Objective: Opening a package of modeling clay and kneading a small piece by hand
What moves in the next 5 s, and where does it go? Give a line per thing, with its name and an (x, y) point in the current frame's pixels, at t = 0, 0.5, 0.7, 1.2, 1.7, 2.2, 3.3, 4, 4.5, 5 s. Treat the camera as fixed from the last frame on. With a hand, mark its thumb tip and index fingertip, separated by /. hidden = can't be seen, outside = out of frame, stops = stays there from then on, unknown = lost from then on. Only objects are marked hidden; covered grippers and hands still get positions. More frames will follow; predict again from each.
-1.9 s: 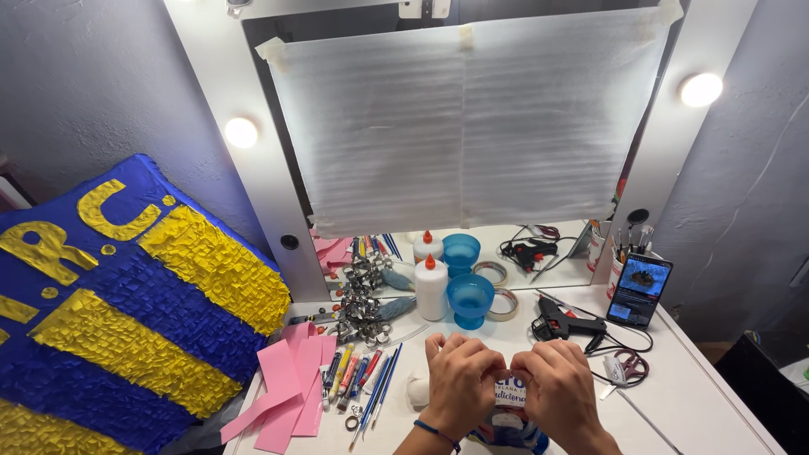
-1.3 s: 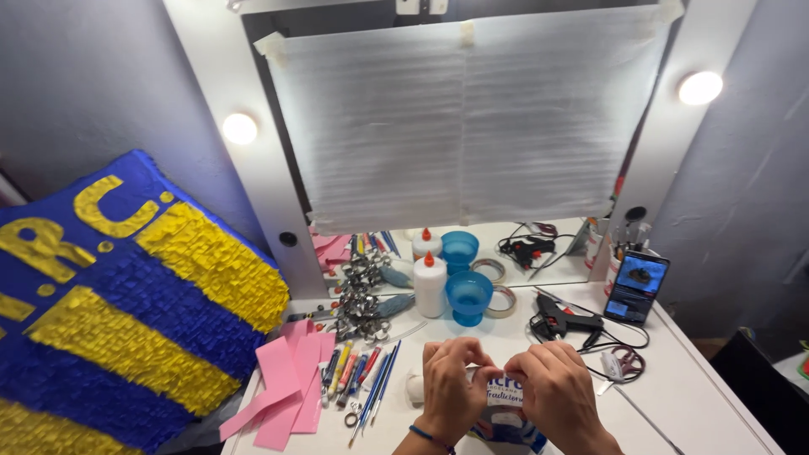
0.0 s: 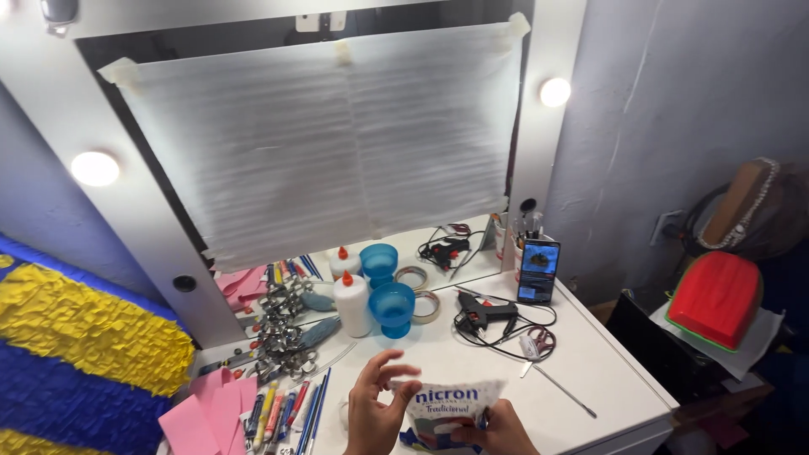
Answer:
Nicron modeling clay bag: (446, 418) (624, 339) (617, 356) (587, 356) stops
lump of white clay: (345, 415) (345, 415) (345, 415) (330, 398) (314, 381) (204, 454) (297, 444) (373, 414) (389, 416) (393, 418)
left hand: (420, 379)/(403, 354) (362, 432)/(343, 409) (367, 432)/(339, 406) (376, 426)/(344, 389) (311, 387)/(309, 372) outside/(199, 432) (294, 434)/(295, 410) (332, 388)/(359, 398) (364, 412)/(368, 389) (351, 412)/(382, 402)
right hand: (450, 435)/(447, 408) (629, 339)/(643, 331) (623, 343)/(621, 344) (589, 340)/(611, 316) (430, 374)/(427, 360) outside/(338, 446) outside/(360, 443) (376, 449)/(374, 392) (388, 433)/(389, 394) (411, 417)/(401, 405)

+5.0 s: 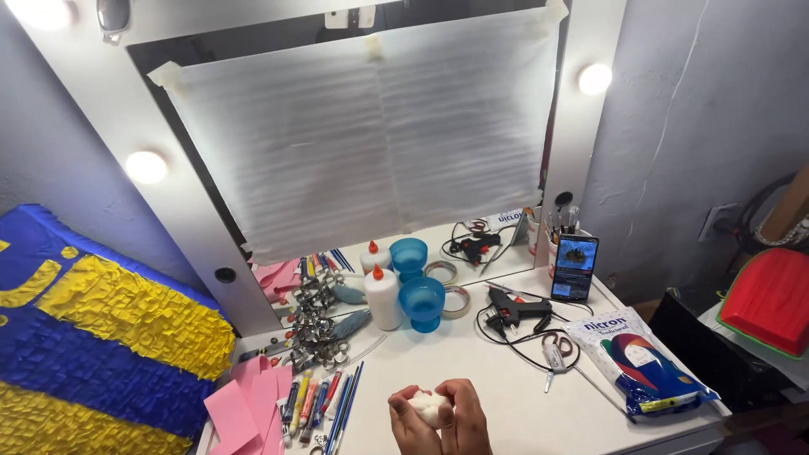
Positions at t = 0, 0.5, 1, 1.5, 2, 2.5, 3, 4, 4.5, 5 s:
lump of white clay: (429, 407) (439, 429) (440, 409) (437, 416) (434, 383) (448, 392) (432, 380) (425, 370) (418, 376) (427, 392)
left hand: (389, 399)/(417, 391) (411, 388)/(428, 420) (440, 418)/(438, 357) (415, 385)/(433, 402) (401, 376)/(421, 361) (457, 397)/(451, 367) (417, 373)/(419, 364) (404, 372)/(403, 365) (409, 368)/(408, 365) (418, 370)/(410, 350)
right hand: (448, 406)/(437, 395) (446, 413)/(460, 424) (473, 385)/(450, 354) (461, 380)/(446, 367) (441, 381)/(434, 363) (455, 354)/(463, 385) (435, 384)/(443, 348) (436, 377)/(434, 363) (423, 396)/(426, 377) (438, 384)/(434, 386)

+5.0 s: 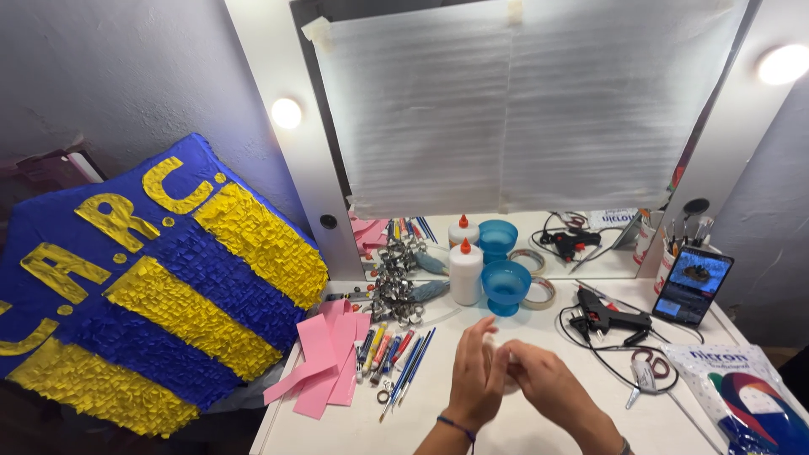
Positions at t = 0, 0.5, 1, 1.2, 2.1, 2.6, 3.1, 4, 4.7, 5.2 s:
lump of white clay: (502, 367) (414, 328) (466, 344) (487, 356) (507, 351) (489, 352) (491, 365) (489, 358) (499, 353) (488, 351)
left hand: (500, 343)/(493, 322) (379, 308)/(404, 310) (458, 319)/(448, 335) (474, 330)/(466, 357) (518, 342)/(524, 326) (493, 329)/(497, 339) (476, 325)/(492, 353) (483, 329)/(493, 337) (509, 350)/(513, 330) (494, 353)/(498, 340)
right hand: (513, 362)/(508, 363) (489, 392)/(484, 382) (487, 371)/(490, 346) (501, 358)/(496, 353) (535, 332)/(526, 322) (523, 346)/(522, 331) (505, 363)/(501, 336) (512, 352)/(514, 357) (502, 361)/(496, 350) (496, 360)/(486, 350)

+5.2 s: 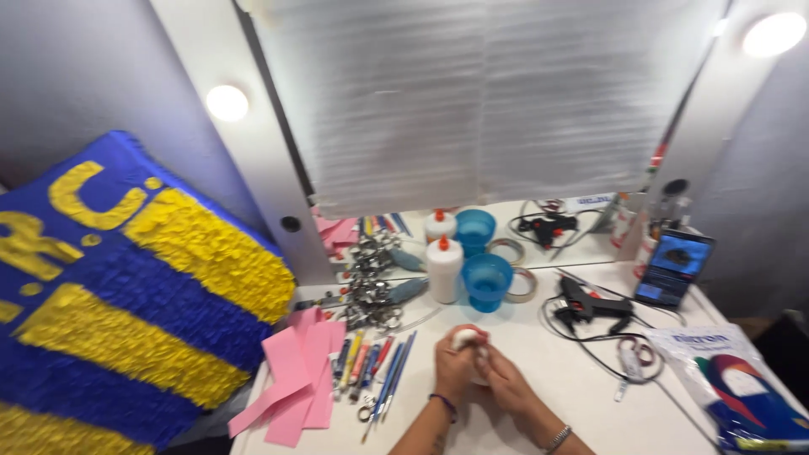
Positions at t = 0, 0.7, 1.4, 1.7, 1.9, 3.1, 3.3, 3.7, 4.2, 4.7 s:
lump of white clay: (470, 349) (487, 355) (476, 351) (468, 356) (485, 357) (485, 350) (486, 352) (472, 359) (490, 354) (499, 356)
left hand: (476, 351)/(480, 337) (511, 366)/(492, 329) (493, 348)/(484, 345) (472, 331)/(475, 352) (475, 343)/(490, 341) (506, 355)/(491, 317) (510, 353)/(502, 342) (475, 329)/(465, 347) (474, 344)/(463, 314) (467, 339)/(468, 314)
right hand: (479, 358)/(467, 347) (499, 339)/(488, 322) (509, 346)/(490, 323) (474, 382)/(473, 328) (469, 391)/(476, 327) (519, 346)/(487, 321) (517, 346)/(499, 315) (489, 364)/(478, 326) (474, 374)/(478, 323) (474, 357)/(489, 350)

